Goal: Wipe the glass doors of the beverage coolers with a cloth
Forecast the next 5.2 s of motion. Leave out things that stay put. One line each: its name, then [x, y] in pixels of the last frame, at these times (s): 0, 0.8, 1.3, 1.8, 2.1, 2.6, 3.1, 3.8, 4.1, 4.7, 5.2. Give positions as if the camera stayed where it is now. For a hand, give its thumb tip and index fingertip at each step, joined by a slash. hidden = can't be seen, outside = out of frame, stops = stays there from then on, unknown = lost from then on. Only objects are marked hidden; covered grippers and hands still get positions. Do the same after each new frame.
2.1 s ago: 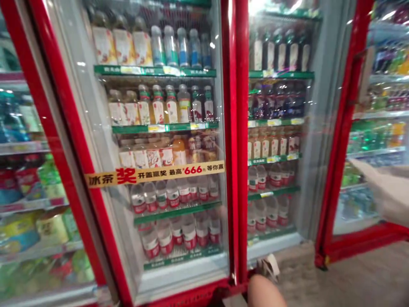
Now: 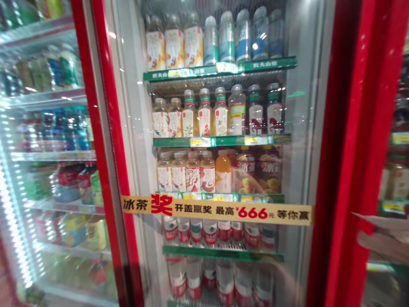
white wiping cloth: hidden hidden [277, 235] [276, 225] [239, 209] [257, 203] [269, 168] [215, 130] [230, 82] [258, 197] [264, 231]

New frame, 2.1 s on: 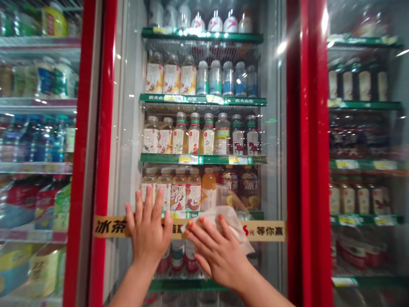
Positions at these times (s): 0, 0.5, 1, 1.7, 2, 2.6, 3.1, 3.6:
white wiping cloth: [224, 229] [240, 221] [249, 188] [203, 152] [217, 115] [240, 216] [247, 251] [239, 270]
left hand: [167, 212]/[161, 192] [169, 212]/[162, 191] [168, 212]/[161, 192] [169, 212]/[146, 196] [168, 213]/[142, 197] [170, 217]/[152, 197] stops
right hand: [205, 247]/[194, 225] [221, 240]/[206, 221] [223, 202]/[213, 181] [182, 173]/[172, 151] [184, 128]/[185, 104] [224, 225]/[217, 204] [225, 258]/[222, 238] [217, 276]/[203, 260]

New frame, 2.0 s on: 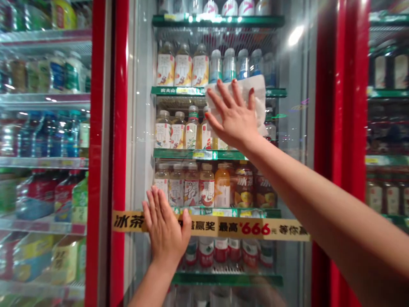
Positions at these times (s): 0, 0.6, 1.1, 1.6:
white wiping cloth: [240, 106] [263, 214] [269, 251] [259, 269]
left hand: [185, 209]/[161, 191] [187, 213]/[171, 192] stops
right hand: [203, 120]/[204, 94] [244, 222]/[237, 201] [244, 256]/[242, 236] [236, 274]/[222, 256]

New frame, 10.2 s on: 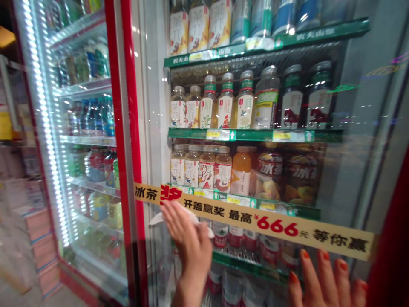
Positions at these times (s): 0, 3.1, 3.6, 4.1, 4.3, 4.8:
white wiping cloth: [181, 219] [195, 252] [185, 243] [177, 231] [156, 201] [163, 193]
left hand: [212, 229]/[187, 209] [219, 278]/[213, 253] [200, 256]/[199, 239] [190, 240]/[188, 222] [172, 206]/[158, 188] [180, 197]/[161, 178]
right hand: [289, 269]/[306, 256] [231, 279]/[230, 262] [217, 244]/[222, 224] [216, 245]/[223, 223] [213, 242]/[221, 222] [270, 243]/[296, 224]

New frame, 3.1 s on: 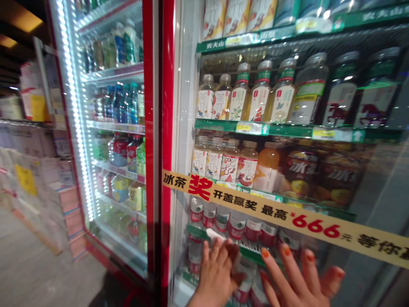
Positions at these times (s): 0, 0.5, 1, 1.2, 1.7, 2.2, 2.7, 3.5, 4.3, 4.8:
white wiping cloth: [219, 241] [210, 232] [203, 220] [186, 190] [193, 183] [229, 190] [224, 194] [247, 213] [266, 195] [277, 200]
left hand: [242, 268]/[238, 244] [223, 245]/[225, 229] [214, 230]/[216, 213] [199, 196]/[188, 178] [209, 188]/[192, 168] [246, 197]/[236, 174] [238, 202]/[229, 180] [260, 225]/[266, 206] [283, 213]/[291, 189] [287, 220]/[301, 196]
right hand: [260, 271]/[266, 256] [245, 236]/[254, 218] [243, 237]/[256, 218] [241, 234]/[254, 216] [304, 242]/[344, 227] [310, 244]/[340, 229] [315, 248]/[341, 233] [318, 248]/[339, 235] [329, 256]/[353, 242] [332, 258]/[354, 243]

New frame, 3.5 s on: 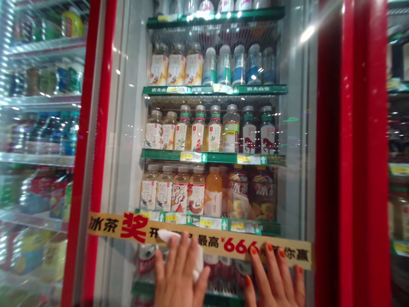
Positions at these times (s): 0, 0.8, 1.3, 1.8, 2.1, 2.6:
white wiping cloth: [183, 248] [198, 223] [208, 227] [229, 256] [261, 209] [232, 218]
left hand: [200, 258]/[197, 235] [217, 239]/[214, 214] [221, 246]/[222, 220] [208, 283]/[201, 252] [167, 223]/[161, 198] [167, 217]/[166, 192]
right hand: [251, 269]/[254, 253] [259, 277]/[264, 256] [263, 277]/[268, 256] [221, 285]/[231, 249] [235, 227]/[258, 204] [219, 238]/[233, 215]

